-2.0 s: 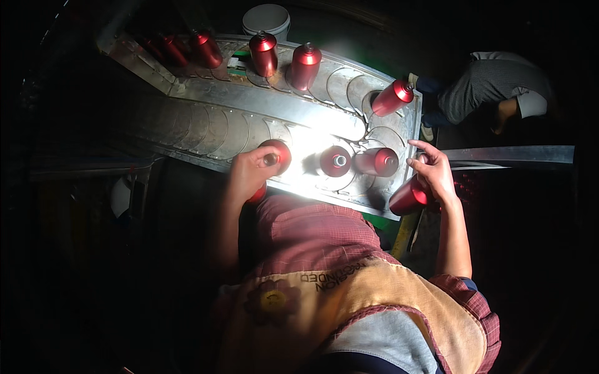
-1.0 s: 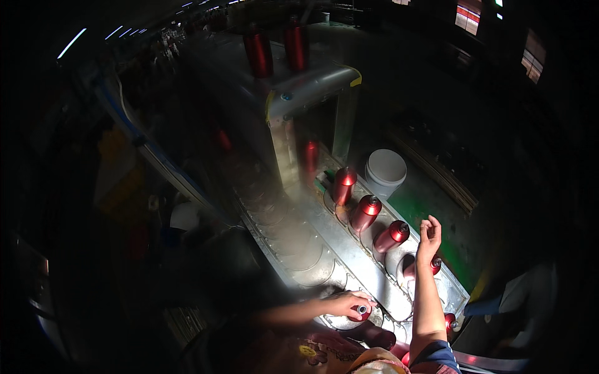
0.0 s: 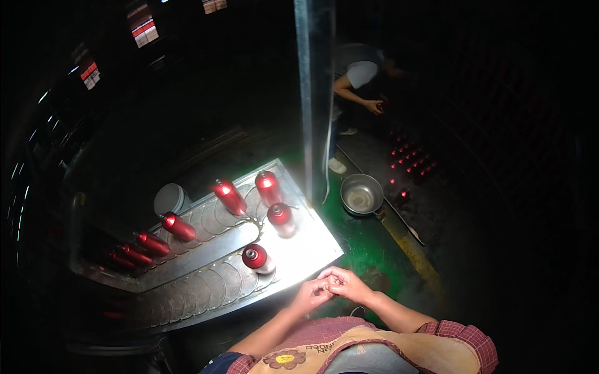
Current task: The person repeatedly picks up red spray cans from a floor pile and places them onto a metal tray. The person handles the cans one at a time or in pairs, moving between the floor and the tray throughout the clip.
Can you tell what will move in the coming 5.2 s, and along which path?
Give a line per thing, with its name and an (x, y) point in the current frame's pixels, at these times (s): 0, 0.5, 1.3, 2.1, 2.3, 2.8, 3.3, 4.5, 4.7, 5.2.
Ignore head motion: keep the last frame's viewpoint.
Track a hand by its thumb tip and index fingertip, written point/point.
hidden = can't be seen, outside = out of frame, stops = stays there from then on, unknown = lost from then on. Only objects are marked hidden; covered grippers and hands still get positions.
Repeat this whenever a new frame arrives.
red metal can: hidden hidden (392, 181) (392, 181) (392, 181) (395, 183) (364, 197) (395, 189) (395, 195) (398, 194)
red metal can: hidden hidden (404, 185) (404, 185) (404, 185) (412, 188) (395, 198) (412, 192) stops
left hand: (331, 292)/(335, 290) (438, 248)/(438, 249) (422, 188)/(422, 190) (396, 190)/(394, 181) (393, 188)/(392, 182) (393, 187)/(388, 183) (355, 192)/(361, 193) (399, 192)/(397, 188) (399, 199)/(400, 194) (399, 190)/(399, 184)
right hand: (326, 288)/(321, 279) (439, 242)/(438, 234) (435, 194)/(433, 191) (406, 194)/(401, 188) (403, 193)/(400, 187) (415, 193)/(411, 187) (388, 194)/(383, 197) (411, 194)/(410, 190) (406, 199)/(406, 195) (410, 192)/(408, 184)

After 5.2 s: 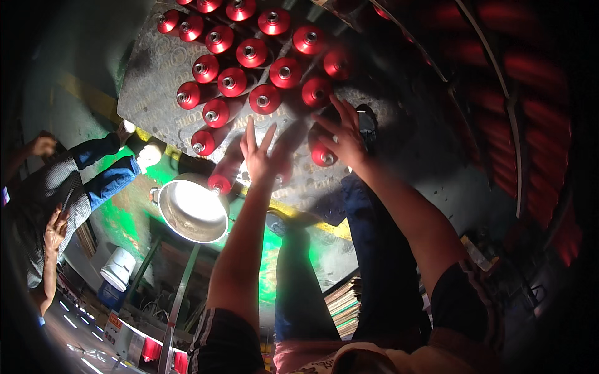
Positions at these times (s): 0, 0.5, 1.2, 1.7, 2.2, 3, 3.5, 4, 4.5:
red metal can: (265, 99) (259, 101) (209, 310) (172, 297) (199, 295) (292, 195) stops
red metal can: (316, 92) (312, 89) (269, 294) (201, 319) (258, 292) (329, 177) (329, 185) stops
red metal can: hidden hidden hidden (219, 112) (219, 112) (219, 112) (219, 112) (212, 109) (209, 189)
red metal can: hidden hidden hidden (337, 62) (337, 62) (337, 62) (337, 62) (336, 59) (351, 109)
left hand: (281, 146)/(275, 126) (274, 113)/(274, 96) (175, 299)/(183, 281) (171, 282)/(173, 274) (180, 283)/(187, 273) (310, 205)/(307, 194) (256, 175)/(247, 161) (232, 111)/(218, 99) (191, 211)/(174, 197)
right hand: (322, 137)/(313, 118) (311, 110)/(297, 96) (302, 268)/(279, 240) (185, 289)/(178, 290) (254, 262)/(243, 258) (327, 191)/(319, 186) (340, 177)/(331, 164) (331, 77)/(322, 59) (384, 109)/(385, 85)

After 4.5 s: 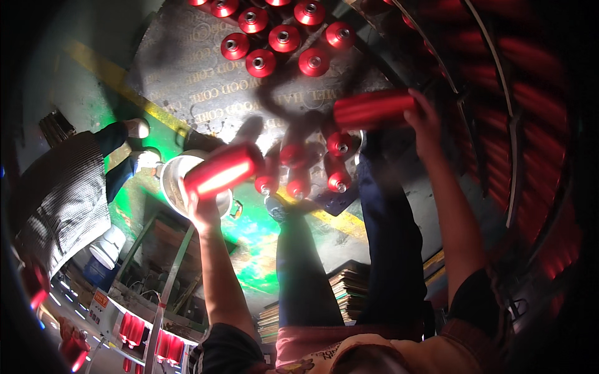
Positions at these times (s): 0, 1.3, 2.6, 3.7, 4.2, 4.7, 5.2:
red metal can: (223, 170) (175, 263) hidden (265, 128) stops
red metal can: (374, 109) (250, 244) (365, 95) stops
red metal can: (260, 63) (260, 63) (260, 58) (200, 220) (168, 278) (162, 280) (188, 280)
red metal can: (314, 62) (314, 62) (312, 58) (320, 148) (193, 292) (166, 322) (229, 316)
left hand: (200, 191)/(182, 175) (171, 239)/(172, 234) (280, 78)/(277, 56) (164, 231)/(165, 203) (172, 265)/(174, 252) (174, 266)/(177, 256) (178, 262)/(185, 250)
right hand: (405, 114)/(408, 92) (256, 221)/(245, 205) (315, 87)/(300, 68) (366, 137)/(358, 104) (191, 250)/(182, 253) (170, 285)/(159, 290) (237, 281)/(222, 271)

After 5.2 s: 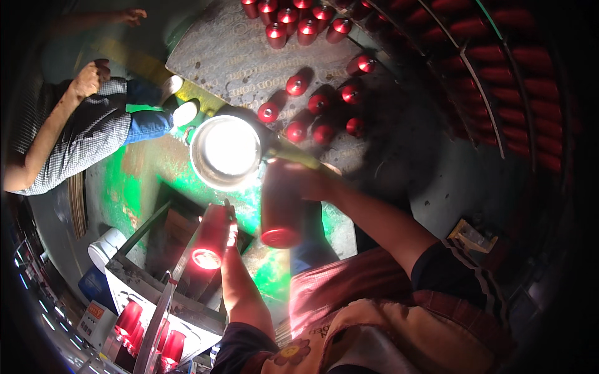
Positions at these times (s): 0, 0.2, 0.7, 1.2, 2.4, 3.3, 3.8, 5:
red metal can: (323, 134) (323, 134) (323, 134) (323, 134) (319, 132) (290, 353) (300, 368) outside
red metal can: (355, 126) (355, 126) (355, 126) (355, 126) (362, 139) (339, 278) (284, 335) outside
red metal can: (212, 237) (270, 219) (355, 146) (357, 150) hidden (323, 370) (321, 373) outside
red metal can: (282, 204) (353, 178) (384, 138) (379, 144) (379, 164) (378, 278) (302, 336) outside
left hand: (202, 218)/(211, 205) (238, 202)/(248, 191) (352, 158)/(354, 147) (353, 162)/(358, 157) (326, 130)/(327, 131) (303, 352)/(291, 352) (302, 368)/(297, 368) outside
right hand: (288, 173)/(270, 171) (367, 158)/(355, 149) (374, 150)/(376, 139) (374, 151)/(372, 147) (369, 153)/(369, 145) (349, 276)/(342, 275) (286, 337)/(279, 333) outside

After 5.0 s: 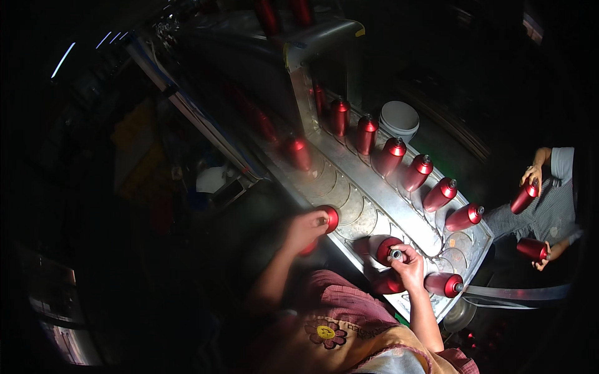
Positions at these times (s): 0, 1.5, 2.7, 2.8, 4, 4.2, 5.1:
red metal can: (468, 335) (468, 335) (468, 335) (468, 335) (400, 367) outside (392, 359)
red metal can: (466, 346) (466, 346) (466, 346) (466, 346) outside outside outside
red metal can: (325, 220) (322, 163) hidden hidden hidden hidden hidden
red metal can: (388, 251) (371, 237) hidden hidden hidden hidden hidden
red metal can: (475, 348) (475, 348) (475, 348) (475, 348) outside outside outside
red metal can: (307, 245) (340, 196) hidden hidden hidden hidden hidden
red metal can: (387, 282) (414, 250) hidden hidden hidden hidden hidden
red metal can: (461, 328) (461, 328) (461, 328) (461, 328) hidden hidden outside
left hand: (325, 227)/(327, 220) (310, 242)/(318, 247) outside outside outside outside unknown
right hand: (390, 261)/(392, 250) (336, 352)/(349, 354) unknown

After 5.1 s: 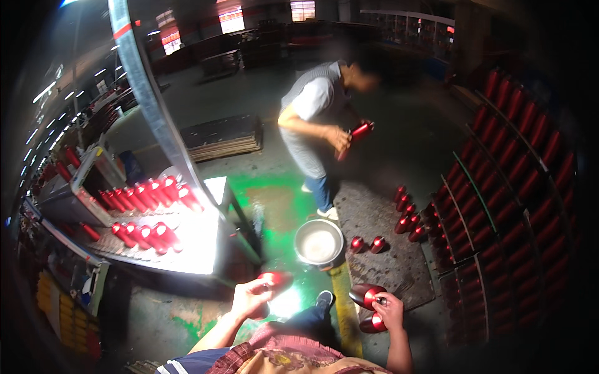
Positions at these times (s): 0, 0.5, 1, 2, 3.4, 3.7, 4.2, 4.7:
red metal can: (272, 281) (165, 341) (107, 315) (97, 242) (157, 243) stops
red metal can: (373, 324) (288, 346) (177, 314) (138, 259) (205, 224) stops
red metal can: (368, 295) (258, 333) (152, 294) (121, 240) (184, 243) stops
red metal can: (257, 309) (174, 334) (121, 339) (101, 263) (129, 241) (143, 235) stops
left hand: (271, 294)/(272, 285) (168, 338)/(167, 336) (117, 322)/(114, 319) (98, 245)/(98, 241) (115, 237)/(119, 231) (113, 223)/(114, 220) (233, 326)/(236, 329) (318, 316)/(313, 327)
right hand: (373, 303)/(376, 298) (255, 335)/(252, 328) (150, 299)/(148, 291) (110, 243)/(110, 238) (157, 251)/(157, 243) (186, 291)/(188, 285) (221, 339)/(221, 333) (297, 332)/(301, 324)

